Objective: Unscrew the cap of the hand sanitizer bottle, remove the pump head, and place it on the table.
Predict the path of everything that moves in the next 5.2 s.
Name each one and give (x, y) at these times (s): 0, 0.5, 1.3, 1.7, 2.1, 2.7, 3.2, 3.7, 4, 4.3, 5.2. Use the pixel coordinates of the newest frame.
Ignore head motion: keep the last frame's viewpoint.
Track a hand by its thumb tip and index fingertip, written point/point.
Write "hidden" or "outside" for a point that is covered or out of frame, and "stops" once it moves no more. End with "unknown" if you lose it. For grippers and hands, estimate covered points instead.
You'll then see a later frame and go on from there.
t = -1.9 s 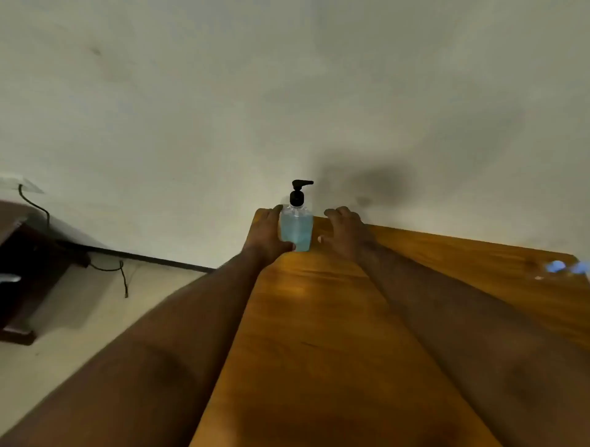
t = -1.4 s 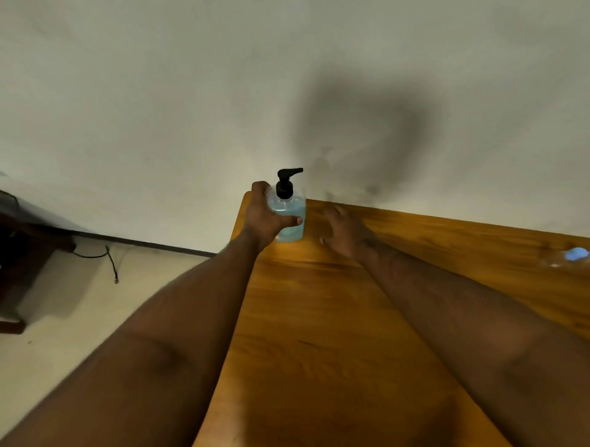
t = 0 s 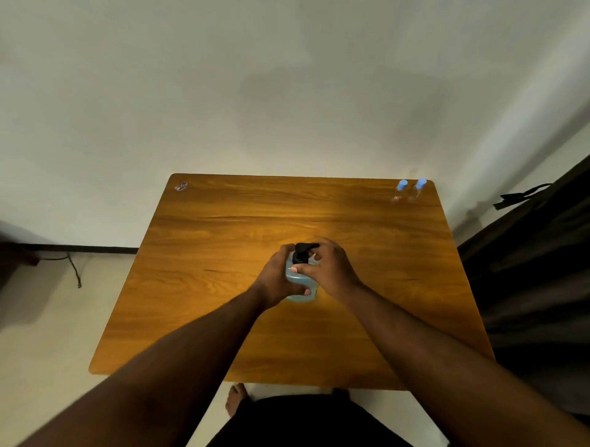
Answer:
black pump head with white tube: (301, 255) (301, 254) (300, 256) (299, 257) (299, 257) (299, 256) (300, 257) (299, 257) (300, 256) (299, 256) (306, 210)
left hand: (312, 294)/(299, 250) (306, 289)/(298, 251) (300, 293)/(296, 250) stops
right hand: (291, 269)/(301, 253) (293, 269)/(298, 253) (289, 270)/(299, 253) (291, 272)/(301, 248) (293, 273)/(305, 246) (295, 266)/(300, 249) (296, 269)/(300, 243) (289, 269)/(302, 246) (288, 268)/(303, 245) (288, 269)/(309, 234) (296, 213)/(298, 198)

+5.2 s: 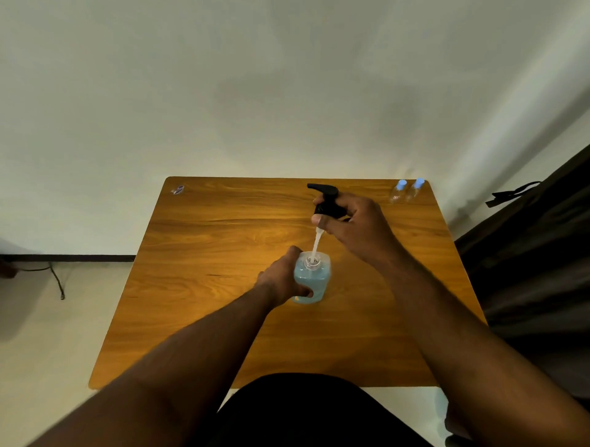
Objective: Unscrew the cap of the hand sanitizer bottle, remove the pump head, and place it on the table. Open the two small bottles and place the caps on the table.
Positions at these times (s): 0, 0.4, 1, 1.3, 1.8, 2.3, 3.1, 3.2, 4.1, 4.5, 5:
clear bottle of blue hand sanitizer: (313, 277) (313, 277) (298, 262) (298, 262) (295, 257) stops
black pump head with white tube: (327, 209) (333, 199) (330, 187) (327, 177) (318, 171) (224, 254) (224, 272) (225, 263) stops
left hand: (314, 296)/(305, 257) (314, 296)/(305, 258) (298, 278)/(291, 243) (298, 278)/(290, 240) (290, 278)/(273, 226) (200, 296)/(191, 251) (186, 289)/(194, 252) (192, 278)/(199, 242) (381, 207)/(380, 178) (403, 199)/(387, 184) (408, 199)/(401, 192)
right hand: (316, 213)/(317, 198) (320, 203)/(323, 187) (318, 192)/(323, 176) (317, 182)/(319, 163) (305, 179)/(310, 156) (225, 259)/(210, 251) (220, 271)/(213, 266) (219, 255)/(203, 248) (426, 200)/(414, 188) (414, 186)/(412, 179) (408, 194)/(408, 184)

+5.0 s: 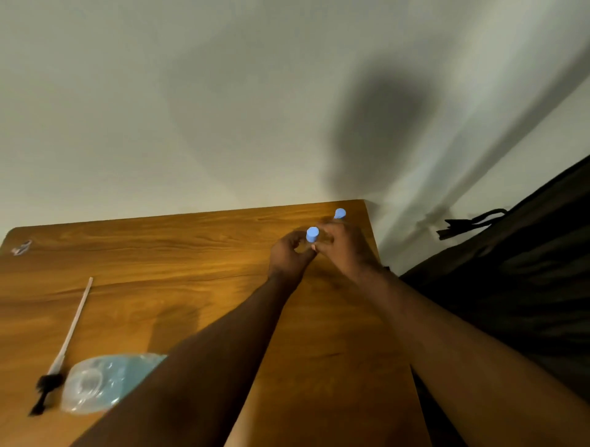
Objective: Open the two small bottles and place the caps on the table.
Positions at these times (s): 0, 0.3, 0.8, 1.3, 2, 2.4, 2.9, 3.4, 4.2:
small clear bottle: (310, 245) (286, 331) outside outside (216, 398) (231, 375) (236, 364) (253, 361) (253, 361)
small blue cap: (313, 233) (295, 319) outside outside (237, 390) (270, 370) (264, 363) hidden hidden
left hand: (317, 247)/(311, 236) (293, 343)/(291, 325) outside outside (228, 424)/(214, 402) (237, 390)/(228, 370) (240, 378)/(231, 350) (261, 381)/(219, 324) (335, 235)/(321, 218)
right hand: (314, 243)/(315, 227) (275, 338)/(289, 328) outside outside (235, 410)/(207, 377) (265, 382)/(266, 353) (262, 370)/(259, 344) (309, 360)/(307, 321) (337, 222)/(335, 205)

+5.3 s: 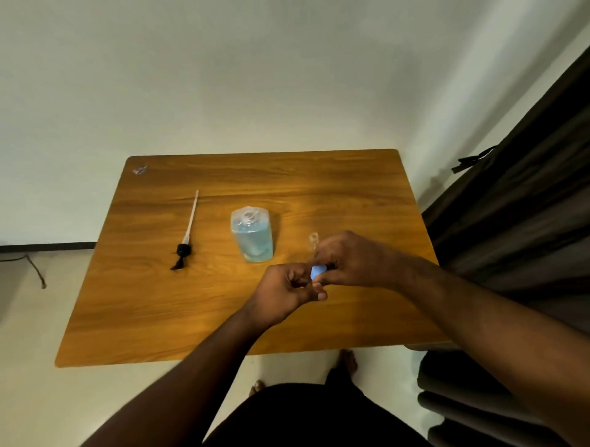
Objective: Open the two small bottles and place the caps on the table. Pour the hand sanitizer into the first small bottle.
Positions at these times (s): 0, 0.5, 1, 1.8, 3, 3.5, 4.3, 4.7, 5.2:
clear bottle of blue hand sanitizer: (253, 234) (253, 234) (253, 234) (253, 234) (253, 234) (253, 234) (251, 235) (259, 218) (372, 219)
small clear bottle: (308, 281) (278, 293) (295, 275) (317, 257) (308, 263) stops
small blue cap: (318, 272) (288, 283) (304, 267) (325, 245) (336, 265) stops
left hand: (326, 294)/(309, 293) (290, 312)/(289, 298) (307, 285)/(304, 278) (327, 268)/(325, 258) (310, 273)/(305, 257) (300, 281)/(285, 257) (228, 269)/(221, 242) (247, 279)/(243, 261) (326, 278)/(306, 251)
right hand: (315, 284)/(313, 274) (264, 297)/(272, 265) (310, 268)/(301, 271) (323, 246)/(315, 235) (335, 271)/(335, 258) (340, 274)/(348, 255) (237, 250)/(257, 217) (243, 234)/(264, 197) (355, 234)/(379, 198)

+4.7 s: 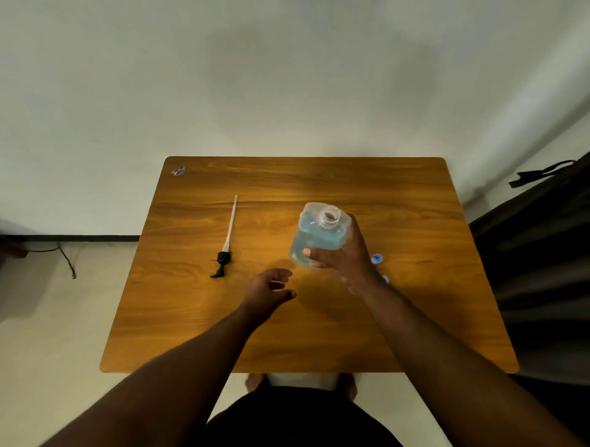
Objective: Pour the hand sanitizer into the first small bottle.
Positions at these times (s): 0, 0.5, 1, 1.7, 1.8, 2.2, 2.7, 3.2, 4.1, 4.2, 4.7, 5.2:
clear bottle of blue hand sanitizer: (320, 236) (443, 244) (435, 271) (383, 259) (371, 261) (343, 250) (349, 243) (351, 235) (355, 230) (355, 229) (359, 230) (363, 232)
small clear bottle: (363, 279) (363, 279) (365, 272) (318, 241) (311, 240) (280, 244) (284, 244) (285, 243) (288, 236) (288, 236) (294, 236) (300, 238)
left hand: (296, 294)/(290, 274) (375, 297)/(353, 266) (379, 279)/(374, 268) (330, 254)/(338, 232) (324, 252)/(327, 227) (294, 258)/(291, 222) (299, 258)/(295, 223) (299, 255)/(294, 223) (299, 250)/(297, 217) (299, 249)/(297, 216) (305, 250)/(303, 216) (310, 252)/(306, 218)
right hand: (304, 254)/(326, 214) (425, 260)/(451, 222) (421, 287)/(442, 249) (361, 271)/(383, 209) (349, 281)/(358, 214) (324, 277)/(321, 209) (333, 271)/(325, 205) (338, 264)/(327, 198) (343, 258)/(328, 193) (343, 257)/(328, 193) (347, 259)/(334, 196) (350, 260)/(337, 197)

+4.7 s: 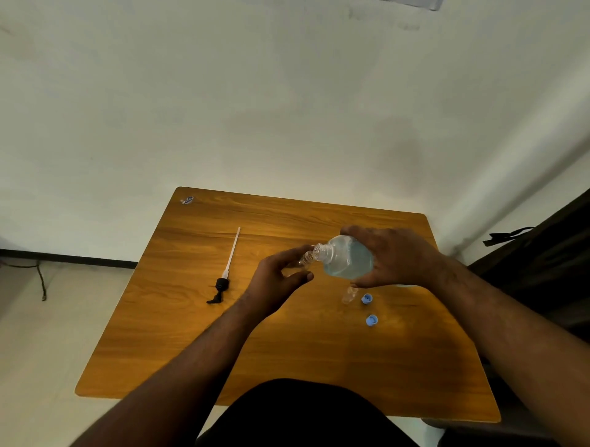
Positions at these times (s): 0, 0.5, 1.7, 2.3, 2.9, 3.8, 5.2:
small clear bottle: (303, 261) (307, 264) (305, 271) (305, 271) (306, 272) stops
left hand: (311, 275)/(312, 244) (315, 278)/(314, 247) (313, 283)/(313, 253) stops

